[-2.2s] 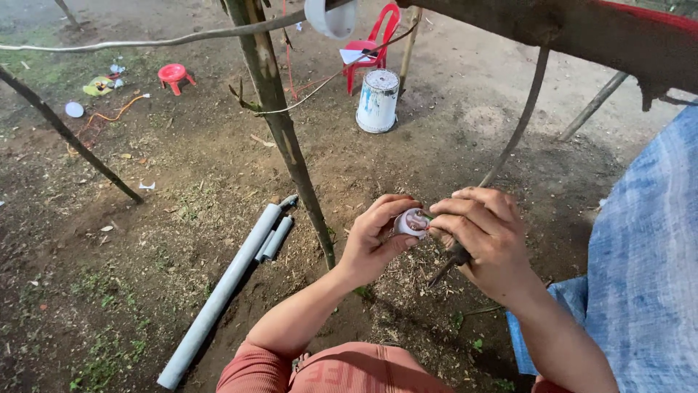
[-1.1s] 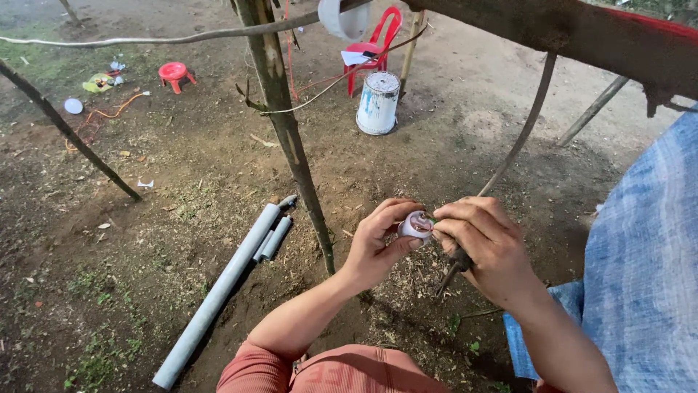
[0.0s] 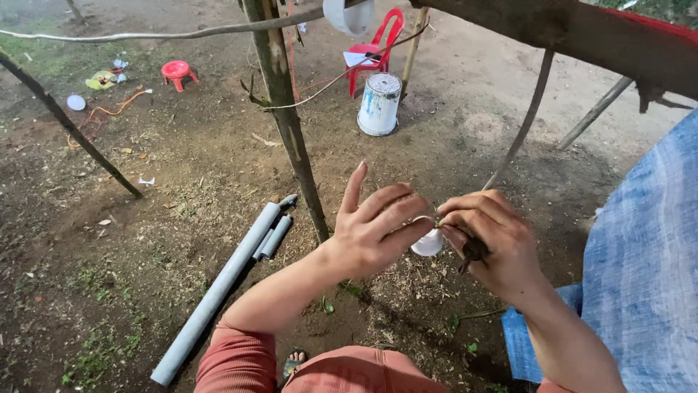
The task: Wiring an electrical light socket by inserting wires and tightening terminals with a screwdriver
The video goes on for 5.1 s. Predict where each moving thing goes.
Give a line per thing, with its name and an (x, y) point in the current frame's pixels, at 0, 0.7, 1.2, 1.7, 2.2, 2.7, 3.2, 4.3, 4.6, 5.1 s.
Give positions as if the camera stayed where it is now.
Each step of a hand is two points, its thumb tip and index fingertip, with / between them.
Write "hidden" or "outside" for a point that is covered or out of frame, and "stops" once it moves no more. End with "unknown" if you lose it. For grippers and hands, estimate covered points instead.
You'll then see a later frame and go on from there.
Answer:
white light socket: (426, 240) (427, 238) (417, 240) (421, 244) (419, 249) (419, 248) (411, 241) (422, 249) (419, 249) (428, 247)
dark-handled screwdriver: (473, 251) (453, 259) (432, 266) (443, 265) (457, 265) (442, 270) (443, 269) (449, 271) (450, 269) (462, 265)
left hand: (425, 222)/(428, 226) (420, 230)/(416, 226) (406, 227)/(402, 230) (402, 222)/(402, 228) (414, 217)/(416, 222) (411, 232)/(403, 240) (383, 208)/(382, 224) (410, 233)/(404, 239) (391, 215)/(400, 225) (415, 223)/(415, 227)
right hand: (445, 224)/(444, 223) (437, 226)/(441, 222) (432, 236)/(423, 225) (427, 226)/(425, 220) (432, 232)/(433, 227) (427, 228)/(429, 227) (425, 232)/(430, 229) (429, 228)/(435, 231) (429, 233)/(432, 230) (436, 228)/(440, 227)

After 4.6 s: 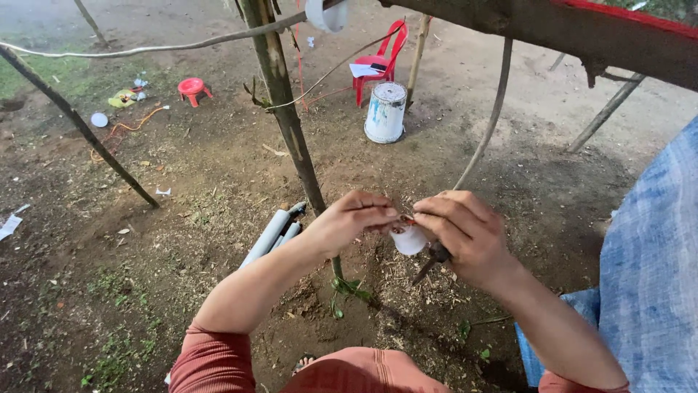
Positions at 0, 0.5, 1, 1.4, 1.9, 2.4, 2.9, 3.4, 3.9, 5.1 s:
white light socket: (409, 238) (416, 234) (415, 232) (409, 224) (408, 227) (409, 224) (407, 218) (410, 221) (405, 216) (405, 204)
dark-handled screwdriver: (437, 254) (448, 250) (433, 252) (437, 247) (437, 245) (448, 244) (459, 248) (464, 247) (456, 240) (450, 228)
grey cable with red and green wire ends: (494, 120) (501, 120) (498, 120) (498, 116) (498, 116) (502, 116) (509, 114) stops
left hand: (384, 207)/(393, 217) (405, 213)/(403, 215) (401, 221)/(398, 217) (395, 219)/(392, 208) (398, 209)/(397, 211) (404, 240)/(390, 175) (405, 228)/(408, 196) (409, 228)/(415, 199) (406, 225)/(408, 195) (407, 217)/(405, 188)
right hand: (416, 220)/(420, 218) (422, 215)/(427, 214) (415, 216)/(422, 215) (416, 215)/(419, 212) (413, 209)/(417, 213) (424, 214)/(426, 210) (436, 219)/(431, 213) (436, 221)/(435, 217) (430, 215)/(429, 212) (427, 207)/(426, 204)

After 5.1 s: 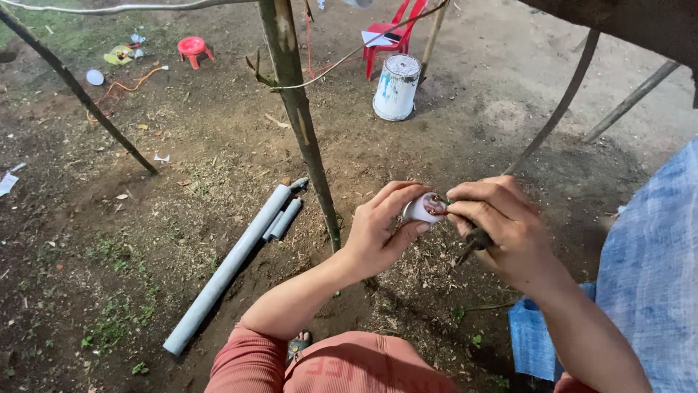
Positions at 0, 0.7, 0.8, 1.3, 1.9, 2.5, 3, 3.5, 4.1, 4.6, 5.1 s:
white light socket: (426, 209) (431, 209) (433, 209) (438, 213) (437, 217) (446, 226) (442, 236) (445, 239) (448, 245) (467, 264) (475, 238)
dark-handled screwdriver: (476, 240) (474, 238) (476, 238) (489, 241) (482, 253) (501, 237) (493, 243) (478, 251) (485, 271) (512, 288) (529, 285)
grey cable with red and green wire ends: (561, 109) (564, 111) (564, 111) (561, 115) (564, 114) (562, 110) (563, 112) (555, 116) (549, 121) (530, 152) (534, 155)
left hand: (427, 223)/(427, 190) (435, 223)/(430, 190) (438, 224)/(431, 191) (443, 229)/(434, 196) (441, 234)/(433, 203) (439, 241)/(436, 201) (442, 225)/(446, 217) (438, 231)/(439, 222) (441, 246)/(439, 238) (454, 257)/(458, 259) (484, 264)/(505, 270)
right hand: (451, 214)/(450, 210) (453, 210)/(453, 211) (454, 211)/(455, 213) (462, 219)/(462, 222) (458, 224)/(457, 235) (459, 216)/(463, 218) (457, 216)/(460, 219) (452, 223)/(454, 226) (450, 241)/(451, 237) (476, 255)/(478, 246) (489, 263)/(494, 258)

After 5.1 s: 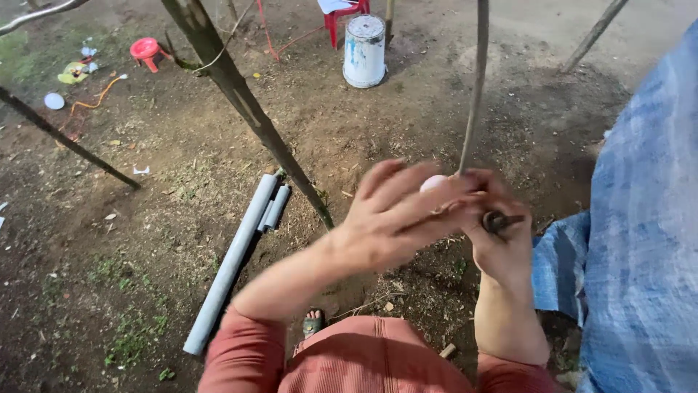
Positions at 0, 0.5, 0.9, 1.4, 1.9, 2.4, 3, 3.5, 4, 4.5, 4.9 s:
white light socket: (435, 186) (445, 233) (458, 227) (451, 223) (444, 219) hidden hidden hidden hidden hidden hidden
dark-handled screwdriver: (495, 222) (552, 246) (502, 246) (522, 217) (495, 237) (510, 222) (500, 243) (510, 237) (500, 241) (506, 236) (492, 239)
grey cable with red and green wire ends: (478, 87) (471, 74) (471, 73) (471, 80) (474, 72) (474, 80) (477, 69) (477, 70) (477, 68) (476, 72) (476, 65)
left hand: (445, 209)/(464, 211) (474, 181)/(474, 198) (476, 177)/(473, 192) (473, 199)/(475, 208) (475, 171)/(468, 185) (467, 185)/(479, 202) (474, 173)/(481, 190) (482, 183)/(486, 195) (469, 172)/(468, 190) (479, 177)/(470, 192) (477, 172)/(470, 187)
right hand: (454, 208)/(459, 202) (511, 216)/(518, 210) (499, 207)/(505, 202) (483, 217)/(485, 222) (490, 201)/(496, 197) (492, 224)/(483, 233) (493, 211)/(495, 212) (485, 229)/(491, 218) (492, 206)/(498, 206) (476, 227)/(486, 225) (490, 210)/(499, 206)

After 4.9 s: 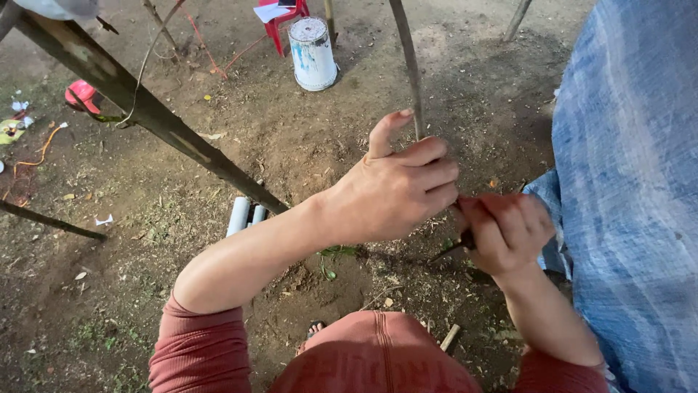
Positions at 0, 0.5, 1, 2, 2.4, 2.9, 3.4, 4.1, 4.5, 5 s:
white light socket: hidden hidden hidden (372, 242) (357, 223) (352, 192) stops
dark-handled screwdriver: (465, 240) (478, 216) (467, 238) (430, 235) (414, 210) (405, 199) (410, 203) stops
grey cable with red and green wire ends: (412, 71) (412, 75) (408, 68) (398, 78) (409, 60) (423, 46) stops
left hand: (436, 179)/(432, 194) (438, 191)/(440, 204) (437, 176)/(432, 193) (389, 232)/(397, 224) (352, 235)/(352, 178) (362, 210)/(351, 166) (363, 212)/(364, 169) (369, 213)/(364, 171) (373, 213)/(360, 170) (375, 215)/(352, 173)
right hand: (457, 211)/(465, 205) (457, 221)/(451, 228) (460, 203)/(464, 202) (386, 214)/(379, 207) (370, 206)/(367, 198) (370, 184)/(371, 190) (379, 196)/(378, 191) (382, 197)/(382, 192) (384, 201)/(383, 196) (382, 192)/(377, 185)

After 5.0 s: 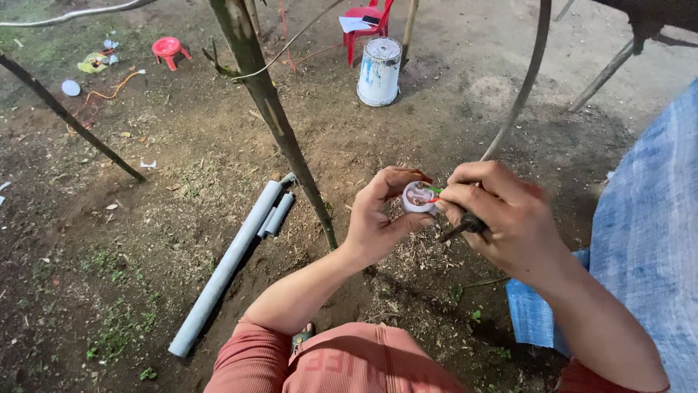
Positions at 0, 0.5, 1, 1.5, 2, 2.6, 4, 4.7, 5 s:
white light socket: (420, 198) (421, 200) (420, 197) (422, 196) (437, 205) (440, 214) (432, 226) stops
dark-handled screwdriver: (469, 224) (470, 224) (468, 222) (472, 219) (478, 211) (476, 214) (485, 217) (490, 206) (485, 209)
grey cable with red and green wire ends: (529, 83) (525, 85) (510, 82) (511, 80) (502, 81) (506, 86) (515, 78) stops
left hand: (431, 222)/(418, 179) (433, 224)/(418, 180) (439, 218)/(412, 179) (441, 214)/(418, 176) (445, 226)/(431, 184) (434, 203)/(430, 193) (401, 197)/(423, 199) (430, 203)/(425, 183) (430, 210)/(418, 203)
right hand: (445, 203)/(443, 195) (458, 200)/(441, 194) (450, 194)/(439, 190) (450, 194)/(445, 196) (449, 194)/(453, 197) (447, 194)/(449, 195) (439, 215)/(437, 200) (447, 199)/(446, 190) (446, 204)/(443, 196)

